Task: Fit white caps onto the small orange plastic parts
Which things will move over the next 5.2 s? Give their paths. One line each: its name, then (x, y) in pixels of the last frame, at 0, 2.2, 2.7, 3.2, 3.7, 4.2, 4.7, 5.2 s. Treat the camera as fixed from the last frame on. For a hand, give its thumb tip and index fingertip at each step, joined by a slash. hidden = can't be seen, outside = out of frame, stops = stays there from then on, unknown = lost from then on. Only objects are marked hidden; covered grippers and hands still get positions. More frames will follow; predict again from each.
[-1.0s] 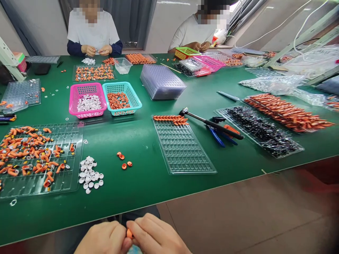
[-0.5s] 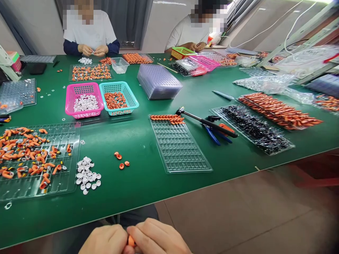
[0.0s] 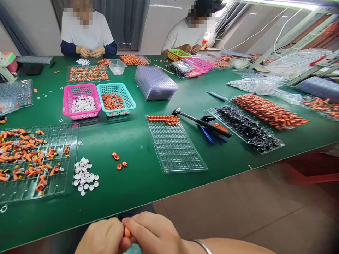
small orange plastic part: (127, 232) (162, 116) hidden hidden hidden hidden hidden hidden
curved orange plastic part with yellow tip: (66, 150) (66, 150) (66, 150) (66, 156) (88, 165) (112, 194) (118, 215) (118, 224)
right hand: (137, 244)/(121, 227) (160, 116)/(161, 111) (111, 158)/(105, 161) (76, 158)/(75, 154) (86, 186)/(86, 174) (109, 198)/(100, 200) (115, 211)/(106, 223) (112, 221)/(108, 234)

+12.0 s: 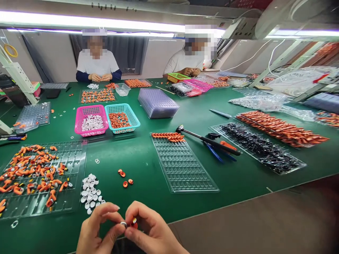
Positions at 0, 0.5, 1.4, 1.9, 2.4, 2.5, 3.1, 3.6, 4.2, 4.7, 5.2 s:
curved orange plastic part with yellow tip: (132, 224) (153, 207) (129, 222) (132, 219) (130, 223) (130, 223) (128, 224) (127, 220) (121, 220) (123, 221) (123, 231)
small round orange cap: (126, 184) (125, 182) (122, 203) (119, 223) (117, 224) (117, 225) (118, 225) (116, 224) (115, 224) (115, 229) (115, 231)
left hand: (121, 222)/(120, 208) (123, 183)/(130, 187) unknown
right hand: (125, 229)/(128, 227) (148, 206)/(150, 211) (130, 219)/(128, 221) (130, 219)/(130, 224) (129, 223)/(127, 229) (128, 223)/(126, 228) (127, 225)/(125, 228) (120, 230)/(121, 226) (115, 225)/(118, 223) (112, 230)/(119, 225) (118, 232)/(115, 233)

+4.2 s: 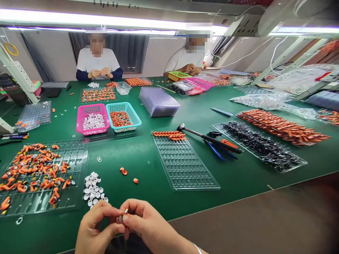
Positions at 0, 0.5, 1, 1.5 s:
curved orange plastic part with yellow tip: (124, 216) (126, 217) (126, 227) (125, 224)
small round orange cap: (119, 219) (119, 225) (119, 227) (121, 230)
left hand: (125, 222)/(123, 219) (125, 229)/(122, 223) (121, 233)/(119, 223) (128, 242)/(124, 224)
right hand: (118, 220)/(121, 219) (116, 226)/(122, 221) (122, 228)/(119, 229) (125, 231)/(122, 228)

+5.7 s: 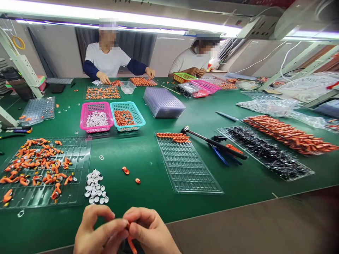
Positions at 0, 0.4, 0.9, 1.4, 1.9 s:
curved orange plastic part with yellow tip: (131, 240) (130, 231) (131, 235) (127, 218) (126, 215)
small round orange cap: (127, 226) (124, 221) (121, 217) (119, 212) (125, 207)
left hand: (118, 225)/(122, 215) (122, 226)/(126, 221) (123, 230)/(132, 230) (119, 216)/(118, 209) (129, 224)/(125, 217)
right hand: (131, 228)/(126, 222) (124, 227)/(125, 223) (127, 237)/(131, 219) (127, 233)/(124, 213) (123, 219)/(129, 216)

